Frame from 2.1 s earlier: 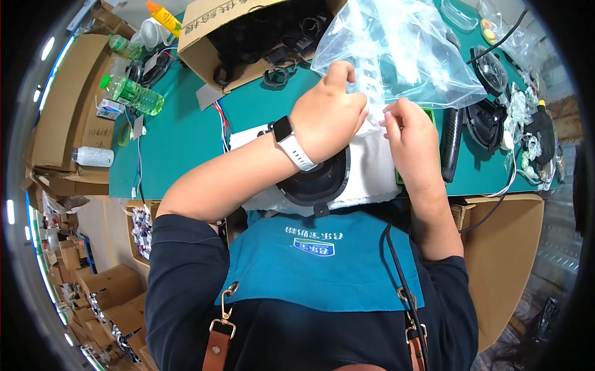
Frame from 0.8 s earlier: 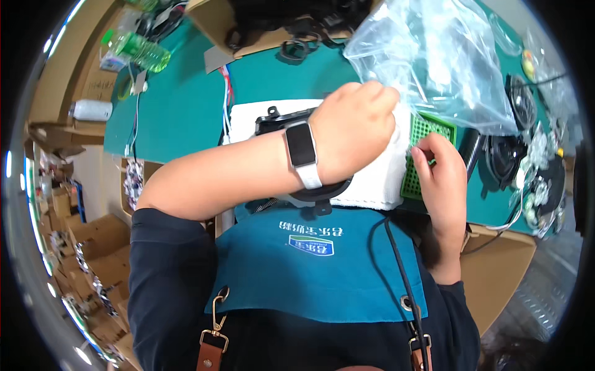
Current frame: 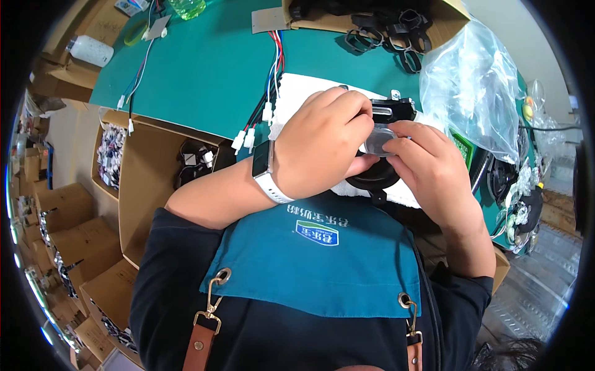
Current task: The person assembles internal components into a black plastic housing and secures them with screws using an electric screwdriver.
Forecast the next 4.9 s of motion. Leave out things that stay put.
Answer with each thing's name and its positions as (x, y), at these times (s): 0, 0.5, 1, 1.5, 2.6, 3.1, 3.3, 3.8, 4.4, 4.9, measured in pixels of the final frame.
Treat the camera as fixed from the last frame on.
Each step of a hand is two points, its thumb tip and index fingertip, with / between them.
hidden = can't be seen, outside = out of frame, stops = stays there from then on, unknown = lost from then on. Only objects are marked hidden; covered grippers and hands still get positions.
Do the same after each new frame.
square metal plate with wires: (270, 19) (270, 19) (270, 19) (270, 19) (265, 24) hidden hidden hidden (381, 155) (369, 154)
square metal plate with wires: hidden hidden hidden hidden hidden (239, 29) (241, 28) (268, 40) stops
clear lens: (379, 141) (366, 140) (374, 144) (366, 158) (366, 158) (366, 158) (366, 158) (366, 158) hidden hidden
black plastic retaining ring: hidden hidden (359, 40) (399, 134) (367, 159) (370, 161) (365, 158) (364, 159) hidden hidden
left hand: (361, 158)/(365, 132) (342, 193)/(365, 159) (350, 189)/(366, 181) (297, 143)/(311, 110) (258, 19)/outside outside outside unknown
right hand: (398, 160)/(395, 146) (388, 161)/(383, 149) (364, 45)/(363, 29) (399, 159)/(403, 132) (382, 180)/(378, 165) (382, 180)/(384, 171) (379, 177)/(381, 168) (457, 176)/(469, 156) (486, 169)/(501, 164) (478, 176)/(499, 163)

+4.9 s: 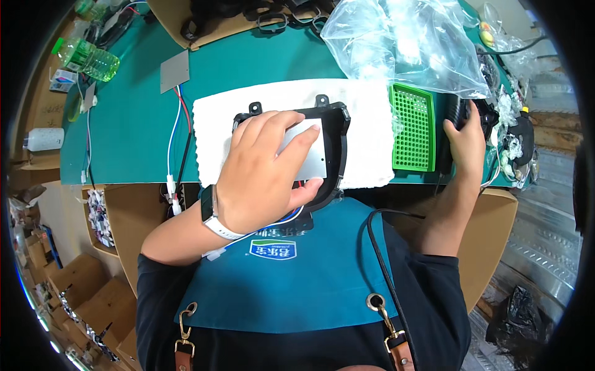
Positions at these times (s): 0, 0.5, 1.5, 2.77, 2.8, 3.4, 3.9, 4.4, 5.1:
black electric screwdriver: (452, 130) (512, 154) (486, 113) (365, 239) (358, 246) (152, 297) (510, 148) (494, 119) (510, 142)
left hand: (304, 180)/(316, 130) (305, 180)/(312, 131) (305, 178)/(308, 133) (322, 176)/(320, 140) (322, 176)/(320, 140) (321, 177)/(319, 142) (273, 218)/(296, 170) (260, 203)/(291, 173) (268, 199)/(299, 169)
right hand: (451, 123)/(471, 102) (544, 193)/(540, 135) (499, 99)/(509, 98) (473, 294)/(523, 157) (469, 292)/(518, 152) (402, 253)/(420, 68) (529, 146)/(541, 124) (506, 114)/(516, 91) (526, 120)/(530, 114)

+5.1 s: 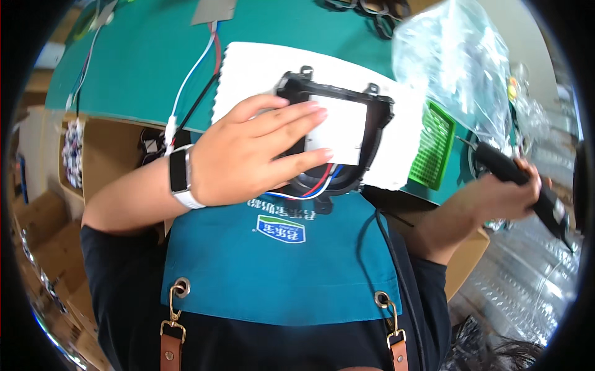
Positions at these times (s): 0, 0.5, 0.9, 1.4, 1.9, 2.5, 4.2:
black plastic housing: (333, 137) (333, 137) (333, 137) (333, 137) (328, 132) (84, 167) (172, 169)
black electric screwdriver: (519, 185) (436, 186) (391, 189) (331, 173) (538, 235) (476, 154) (452, 137)
left hand: (278, 173)/(327, 151) (301, 163)/(329, 148) (307, 161)/(324, 145) (309, 162)/(323, 145) (308, 172)/(331, 165) (38, 185)/(52, 146) (185, 217)/(187, 212)
right hand: (530, 172)/(534, 168) (512, 260)/(548, 151) (459, 293)/(533, 154) (444, 309)/(470, 65) unknown

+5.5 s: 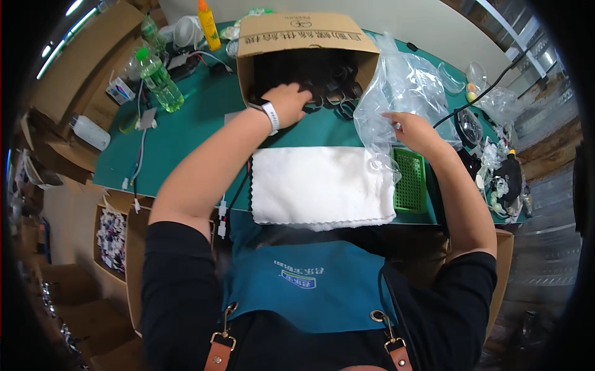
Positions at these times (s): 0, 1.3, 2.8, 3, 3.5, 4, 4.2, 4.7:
black plastic housing: hidden (469, 163) (298, 183) (310, 175) (322, 196) stops
black plastic retaining ring: hidden (253, 129) hidden hidden (242, 161) (283, 157) (293, 166) hidden
left hand: (300, 114)/(307, 98) (279, 178)/(251, 124) (262, 178)/(267, 160) (284, 185)/(280, 163) (287, 211)/(253, 159) (305, 213)/(302, 161) (307, 225)/(313, 176) (315, 230)/(321, 222)
right hand: (394, 133)/(383, 117) (489, 158)/(495, 140) (334, 115)/(330, 105) (419, 141)/(415, 138) (380, 169)/(377, 160) (381, 170)/(376, 164) (386, 162)/(386, 156) (356, 188)/(357, 184)

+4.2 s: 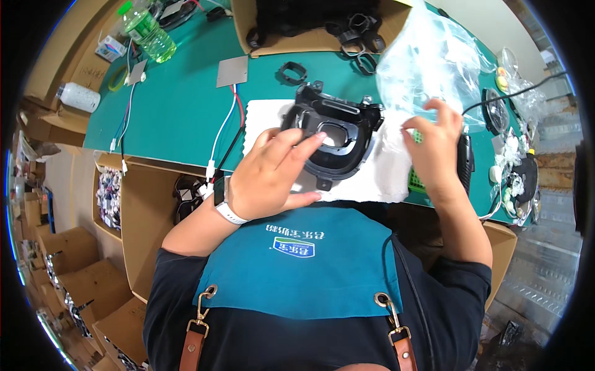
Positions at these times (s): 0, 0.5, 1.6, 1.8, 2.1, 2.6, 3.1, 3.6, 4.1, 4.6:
black electric screwdriver: (464, 162) (464, 162) (464, 162) (464, 162) (464, 162) (464, 162) (464, 162) (468, 166) (524, 201) (500, 161)
square metal plate with wires: (232, 71) (232, 71) (232, 71) (232, 71) (232, 71) (242, 69) (213, 68) (340, 156) (332, 157) (333, 158)
clear lens: hidden (366, 143) (325, 157) (329, 163) (329, 163) (329, 163) (329, 163) hidden hidden hidden
black plastic retaining ring: (299, 122) hidden (356, 174) (394, 144) (374, 151) (329, 165) (330, 163) hidden hidden hidden
left hand: (309, 193)/(323, 138) (317, 199)/(325, 192) (326, 223)/(340, 199) (322, 222)/(341, 177) (315, 217)/(330, 166) (252, 84)/(244, 56) (239, 71)/(210, 21) (344, 181)/(352, 130) (334, 181)/(345, 133) (331, 182)/(343, 133)
right hand: (409, 133)/(411, 127) (373, 160)/(377, 157) (363, 192)/(360, 175) (396, 165)/(396, 153) (378, 174)/(382, 124) (351, 179)/(334, 147) (356, 181)/(344, 138) (460, 160)/(475, 145) (552, 219)/(549, 190) (535, 203)/(521, 143)

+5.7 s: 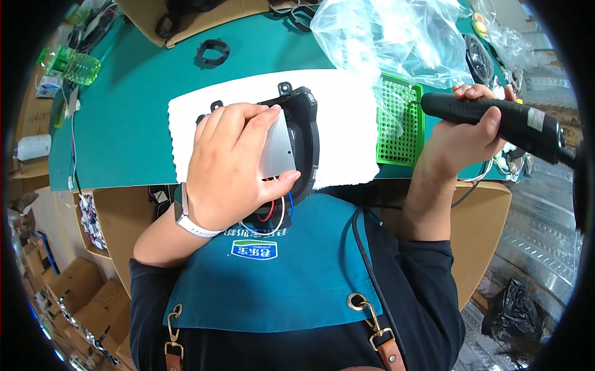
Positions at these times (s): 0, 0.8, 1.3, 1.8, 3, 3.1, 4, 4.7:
black electric screwdriver: (491, 119) (475, 172) (466, 163) (464, 167) (440, 210) (440, 208) (457, 188) (494, 193)
square metal plate with wires: (271, 147) (273, 154) (273, 147) (269, 143) (269, 143) (269, 143) (269, 143) (287, 157)
left hand: (277, 172)/(276, 113) (308, 175)/(310, 140) (287, 167)/(288, 144) (297, 177)/(309, 152) (299, 196)/(285, 198) (302, 196)/(286, 197) (311, 211)/(297, 197) (306, 186)/(307, 113)
right hand: (495, 106)/(507, 85) (531, 270)/(553, 166) (521, 231)/(521, 120) (522, 223)/(512, 118) (480, 310)/(521, 183) (481, 306)/(520, 181) (530, 233)/(520, 132) (542, 257)/(547, 199)

